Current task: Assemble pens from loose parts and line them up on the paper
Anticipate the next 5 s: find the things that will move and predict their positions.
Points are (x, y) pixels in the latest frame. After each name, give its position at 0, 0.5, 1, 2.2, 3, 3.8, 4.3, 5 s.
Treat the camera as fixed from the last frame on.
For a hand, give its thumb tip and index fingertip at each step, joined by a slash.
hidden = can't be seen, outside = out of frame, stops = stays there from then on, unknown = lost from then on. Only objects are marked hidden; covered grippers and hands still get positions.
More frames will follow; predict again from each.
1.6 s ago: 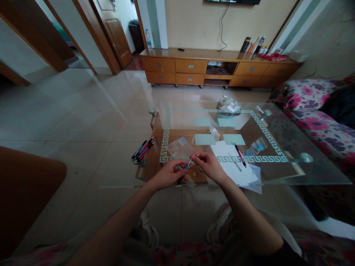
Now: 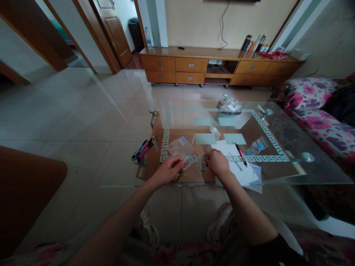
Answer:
black pen grip with silver tip: hidden hidden hidden hidden hidden (210, 157) (208, 150) (201, 157)
left hand: (186, 162)/(185, 168) (186, 162)/(185, 167) (186, 163)/(186, 166) (185, 164)/(185, 165) (185, 164)/(186, 165) (181, 163)/(184, 157) (182, 165)/(186, 157) (177, 172)/(186, 165)
right hand: (206, 158)/(204, 157) (198, 153)/(201, 154) (194, 157)/(197, 155) (189, 163)/(190, 161) (190, 163)/(189, 161) (208, 160)/(211, 156) (205, 156)/(205, 148) (207, 155)/(207, 152)

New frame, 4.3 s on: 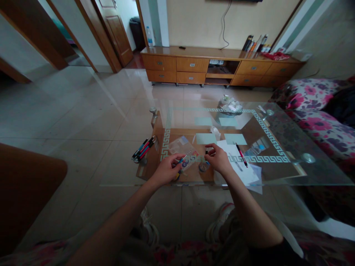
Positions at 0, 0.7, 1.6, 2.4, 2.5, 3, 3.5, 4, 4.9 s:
light blue pen: (177, 162) (178, 169) (178, 168) (181, 167) (181, 168) (183, 168) (182, 167) (183, 169) (182, 158)
thin white pen refill: (184, 157) (190, 163) (189, 163) hidden hidden hidden hidden hidden hidden
black pen grip with silver tip: (209, 150) (202, 157) (200, 159) (191, 164) (190, 166) (190, 168) (188, 167) (188, 169) (193, 159)
left hand: (182, 165)/(186, 157) (178, 172)/(187, 164) (178, 171)/(186, 164) (181, 171)/(187, 164) (182, 172)/(187, 165) (183, 171)/(186, 166) (182, 171)/(185, 166) (183, 172)/(186, 167) (174, 159)/(171, 153)
right hand: (206, 156)/(206, 148) (208, 155)/(208, 152) (207, 157)/(207, 155) (198, 166)/(198, 163) (197, 167)/(197, 163) (196, 162)/(196, 175) (193, 167)/(193, 171) (194, 167)/(195, 175) (198, 161)/(197, 165)

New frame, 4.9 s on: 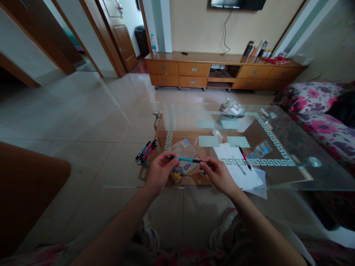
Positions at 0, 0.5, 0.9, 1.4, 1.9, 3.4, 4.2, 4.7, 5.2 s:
light blue pen: (185, 160) (187, 161) (187, 160) (187, 160) (185, 161) (246, 156) (242, 153) (241, 153) (246, 157)
black pen grip with silver tip: (197, 161) (197, 164) (198, 161) (199, 163) (195, 165) (248, 165) hidden hidden hidden
left hand: (178, 160)/(175, 155) (178, 160)/(175, 156) (179, 160)/(176, 157) (178, 160)/(176, 156) (177, 159)/(174, 152) (192, 174)/(193, 175) (192, 174)/(194, 175) (172, 157)/(173, 159) (146, 153)/(147, 151)
right hand: (202, 163)/(201, 166) (202, 164)/(200, 166) (203, 163)/(202, 165) (201, 165)/(201, 170) (200, 168)/(201, 178) (246, 159)/(244, 154) (245, 161)/(243, 157) (243, 158)/(242, 155) (232, 156)/(232, 156)

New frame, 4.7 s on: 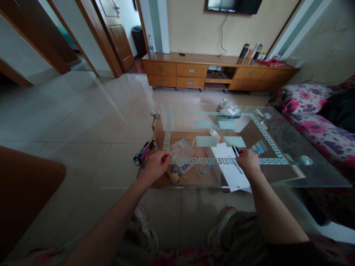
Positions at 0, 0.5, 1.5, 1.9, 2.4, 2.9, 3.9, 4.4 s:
red pen: (146, 154) (148, 151) (189, 162) (189, 160) (188, 160) (187, 165) (185, 168) (184, 169)
black pen grip with silver tip: hidden (152, 146) (199, 158) (199, 160) (198, 161) (196, 164) (191, 167) (189, 168)
left hand: (169, 158)/(170, 159) (144, 153)/(145, 151) (182, 165)/(183, 164) (182, 165)/(182, 160) (180, 161)/(179, 160) (185, 167)/(184, 164) (183, 172)/(189, 169) (183, 172)/(187, 169)
right hand: (239, 158)/(238, 154) (228, 155)/(228, 156) (200, 162)/(197, 158) (200, 156)/(201, 168) (200, 155)/(198, 169) (198, 157)/(198, 172) (194, 163)/(192, 170) (191, 167)/(192, 170)

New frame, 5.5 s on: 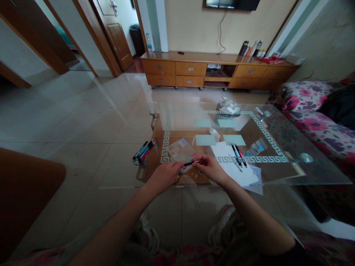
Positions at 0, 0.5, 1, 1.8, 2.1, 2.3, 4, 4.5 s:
red pen: (181, 168) (179, 170) (180, 170) (181, 165) (181, 169) (179, 167) (169, 161) (169, 163)
black pen grip with silver tip: (189, 163) (195, 156) (204, 157) hidden hidden hidden hidden hidden
thin white pen refill: hidden (187, 163) (187, 162) (187, 156) (191, 161) (195, 157) (184, 157) (184, 157)
left hand: (180, 170)/(186, 164) (181, 168)/(186, 165) (181, 169)/(185, 166) (185, 166)/(187, 163) (188, 170)/(191, 166) (185, 167)/(186, 164) (174, 168)/(172, 151) (174, 172)/(172, 155)
right hand: (193, 164)/(193, 161) (200, 155)/(199, 153) (207, 152)/(206, 151) (194, 162)/(196, 161) (190, 163)/(190, 165) (199, 154)/(199, 158) (194, 158)/(195, 160) (203, 159)/(202, 154)

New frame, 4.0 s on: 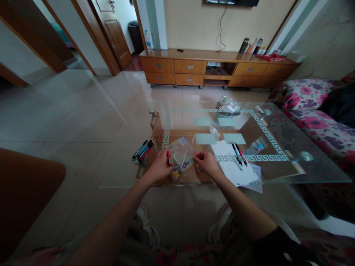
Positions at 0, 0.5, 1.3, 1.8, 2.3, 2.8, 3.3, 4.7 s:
left hand: (174, 167)/(172, 150) (174, 171)/(172, 154) (176, 162)/(174, 156) (175, 160)/(175, 158) (187, 165)/(188, 161) (186, 162)/(185, 156) (185, 163)/(185, 157) (169, 162)/(171, 157)
right hand: (194, 157)/(196, 159) (203, 158)/(203, 152) (207, 155)/(207, 152) (206, 154)/(206, 153) (188, 165)/(187, 163) (190, 160)/(189, 158) (189, 161)/(189, 159) (191, 161)/(190, 163)

